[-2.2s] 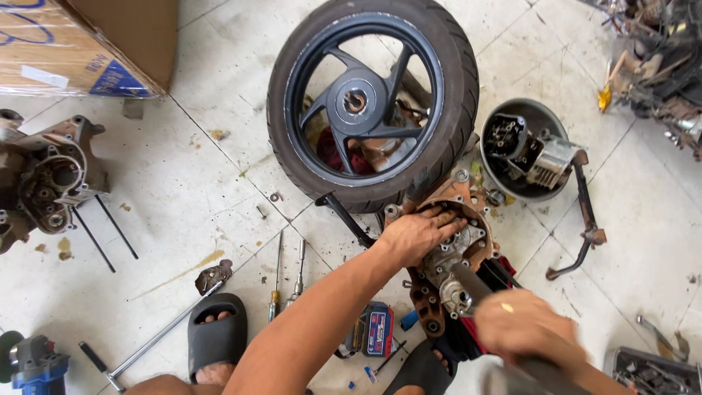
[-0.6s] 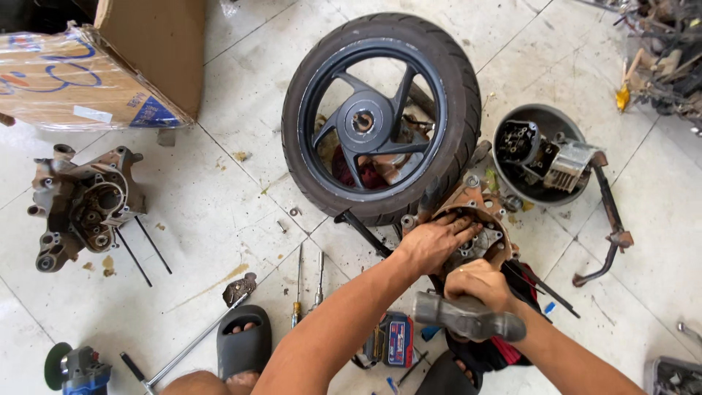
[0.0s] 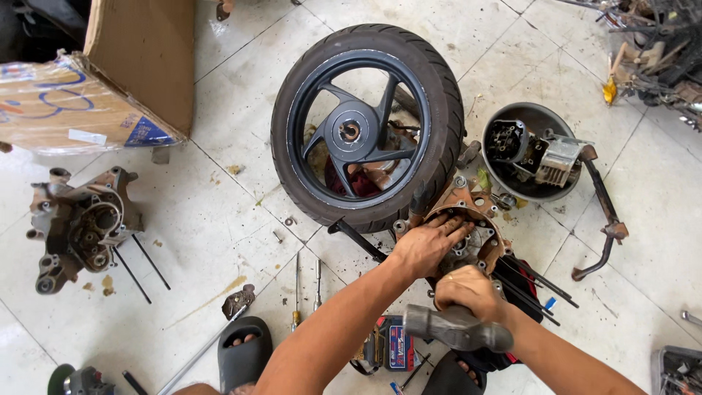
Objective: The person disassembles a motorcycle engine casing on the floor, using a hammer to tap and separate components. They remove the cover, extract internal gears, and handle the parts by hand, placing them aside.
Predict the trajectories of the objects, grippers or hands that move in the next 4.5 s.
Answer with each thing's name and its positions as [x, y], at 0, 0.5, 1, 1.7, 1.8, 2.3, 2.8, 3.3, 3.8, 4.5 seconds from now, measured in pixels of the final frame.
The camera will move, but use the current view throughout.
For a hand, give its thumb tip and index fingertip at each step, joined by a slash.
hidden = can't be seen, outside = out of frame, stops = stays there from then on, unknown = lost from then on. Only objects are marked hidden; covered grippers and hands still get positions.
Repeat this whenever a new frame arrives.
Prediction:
ball-peen hammer: [456, 323] [421, 346] [422, 338] [480, 381] [486, 386] outside stops
silver gearbox cover: [461, 255] [461, 255] [461, 255] [461, 255] [461, 255] [461, 255] [461, 255] [467, 272] stops
left hand: [444, 272]/[474, 231] [455, 273]/[473, 230] [445, 258]/[471, 228] [439, 287]/[471, 232] [437, 289]/[470, 233] [438, 286]/[470, 228] stops
right hand: [433, 318]/[436, 315] [425, 337]/[418, 331] [426, 337]/[423, 326] unknown

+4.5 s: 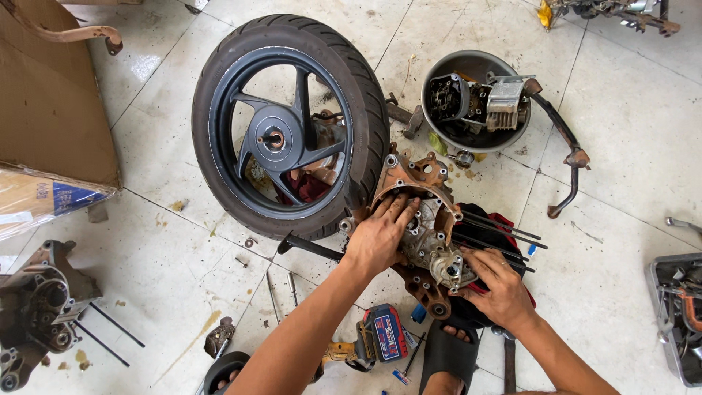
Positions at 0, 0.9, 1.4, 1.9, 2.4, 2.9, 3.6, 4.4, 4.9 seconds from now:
silver gearbox cover: [431, 246] [432, 248] [432, 248] [433, 249] [431, 257] [411, 301] [375, 321] [350, 328] [345, 321]
left hand: [404, 265]/[418, 202] [401, 265]/[418, 201] [406, 266]/[419, 204] [419, 242]/[425, 203] [423, 247]/[424, 207] [395, 295]/[373, 261] [332, 314]/[370, 286] [330, 313]/[361, 301] [331, 308]/[355, 303]
right hand: [454, 296]/[466, 258] [451, 299]/[462, 260] [454, 298]/[463, 258] [450, 297]/[460, 258] [450, 313]/[462, 272] [436, 355]/[431, 344] outside/[399, 391] [459, 317]/[462, 303] [486, 278]/[488, 268]

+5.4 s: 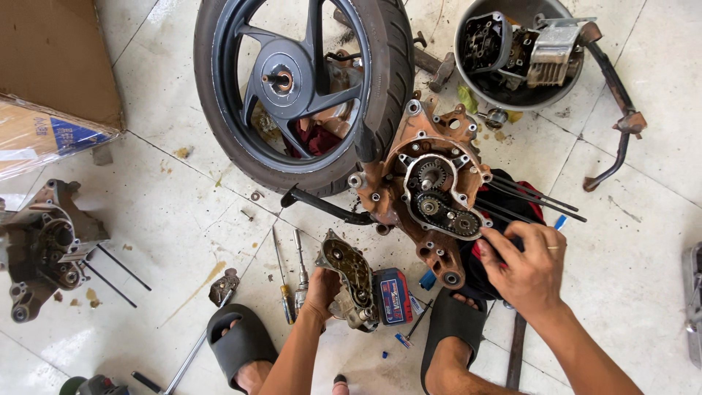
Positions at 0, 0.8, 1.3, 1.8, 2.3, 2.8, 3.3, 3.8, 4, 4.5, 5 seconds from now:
chain with two sprockets: [448, 215] [448, 215] [448, 215] [448, 215] [448, 217] [447, 216] [448, 217] [446, 219] [443, 217] [452, 219] [444, 235]
left hand: [329, 261]/[351, 259] [339, 261]/[347, 266] [308, 257]/[329, 257] [381, 257]/[380, 244] [421, 214]/[433, 208] [422, 210]/[428, 210] [424, 207]/[429, 208] [424, 209]/[427, 210] [423, 207]/[427, 209] [437, 207]/[438, 208] [423, 227]/[432, 220]
right hand: [482, 247]/[484, 237] [451, 210]/[458, 215] [454, 217]/[460, 210] [496, 232]/[496, 229] [488, 245]/[489, 235] [481, 243]/[482, 234] [479, 245]/[480, 236] [462, 242]/[468, 220] [456, 238]/[463, 225] [472, 239]/[479, 229] [460, 256]/[470, 247]

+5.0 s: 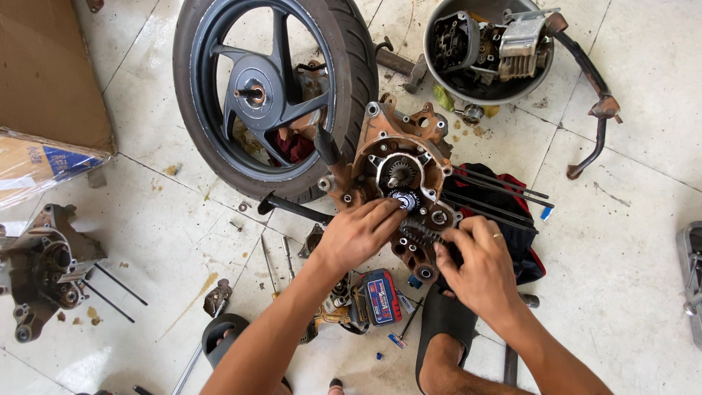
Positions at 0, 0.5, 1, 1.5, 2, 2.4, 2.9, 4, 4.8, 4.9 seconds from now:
silver gearbox cover: [336, 285] [336, 285] [336, 285] [336, 285] [330, 290] [332, 287] [335, 285] [332, 283] [324, 272] [324, 271]
chain with two sprockets: [420, 233] [396, 265] [403, 268] [382, 261] [361, 280] [358, 272] [347, 281] [342, 280] [337, 276] [337, 276]
left hand: [397, 226]/[405, 219] [375, 275]/[369, 259] [389, 283]/[383, 273] [362, 272]/[374, 257] [353, 273]/[350, 265] [363, 276]/[358, 269] [356, 263]/[353, 257] [345, 260]/[345, 257] [323, 269]/[322, 264] [323, 272]/[321, 267]
right hand: [437, 253]/[446, 243] [416, 283]/[421, 275] [412, 298]/[417, 279] [388, 282]/[392, 269] [359, 298]/[360, 290] [362, 289]/[363, 282] [356, 298]/[359, 294] [348, 299]/[343, 291] [343, 297]/[335, 284] [343, 298]/[334, 285]

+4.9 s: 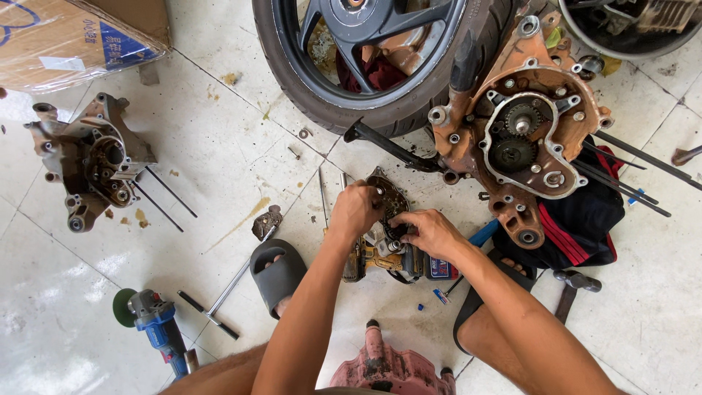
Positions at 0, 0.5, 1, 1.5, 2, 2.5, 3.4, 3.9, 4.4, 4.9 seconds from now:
silver gearbox cover: [387, 214] [387, 213] [387, 216] [392, 224] [388, 224] [387, 225] [375, 216] stops
left hand: [382, 215]/[379, 210] [379, 225]/[374, 219] [387, 208]/[386, 206] [404, 209]/[405, 208] [391, 196]/[392, 202] [387, 190]/[388, 195] [341, 186]/[339, 199] [332, 185]/[347, 203] [330, 185]/[347, 205] [320, 179]/[320, 188]
right hand: [401, 244]/[393, 230] [404, 243]/[390, 232] [399, 245]/[393, 227] [404, 247]/[400, 229] [408, 245]/[399, 230] [405, 240]/[397, 225] [385, 201]/[380, 199] [381, 201]/[375, 199] stops

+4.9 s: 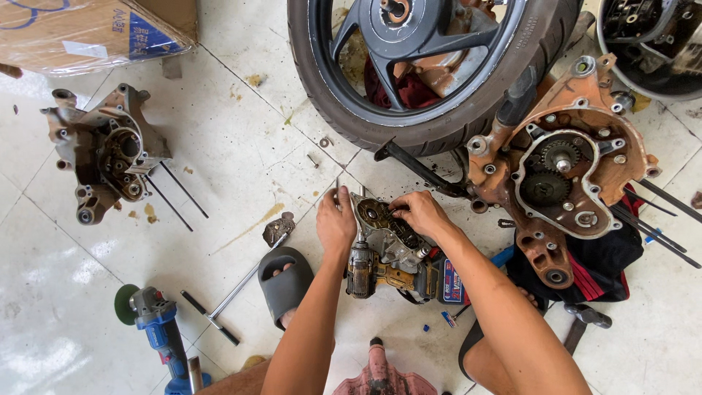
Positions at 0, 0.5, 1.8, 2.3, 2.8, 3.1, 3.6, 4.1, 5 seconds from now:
silver gearbox cover: [389, 230] [395, 235] [398, 231] [416, 231] [449, 250] [468, 264] [484, 282] stops
chain with two sprockets: [401, 228] [402, 229] [410, 229] [436, 242] [471, 265] [494, 282] [515, 321] [513, 323] [509, 315]
dark round gear: [544, 190] [544, 190] [544, 190] [544, 190] [552, 208] [520, 268] [531, 325] [528, 321] [517, 291]
left hand: [341, 190]/[338, 198] [376, 205]/[383, 198] [361, 209]/[365, 214] [372, 208]/[389, 212] [398, 224]/[429, 229] [416, 240]/[439, 239] [426, 248]/[464, 261] [435, 247]/[469, 260] [443, 244]/[452, 249]
right hand: [395, 219]/[390, 215] [394, 217]/[388, 213] [461, 280]/[449, 270] [561, 203]/[569, 210] [578, 222]/[578, 215] [550, 291]/[550, 283] [563, 362]/[538, 354] [567, 354]/[535, 343] [534, 321]/[512, 304]

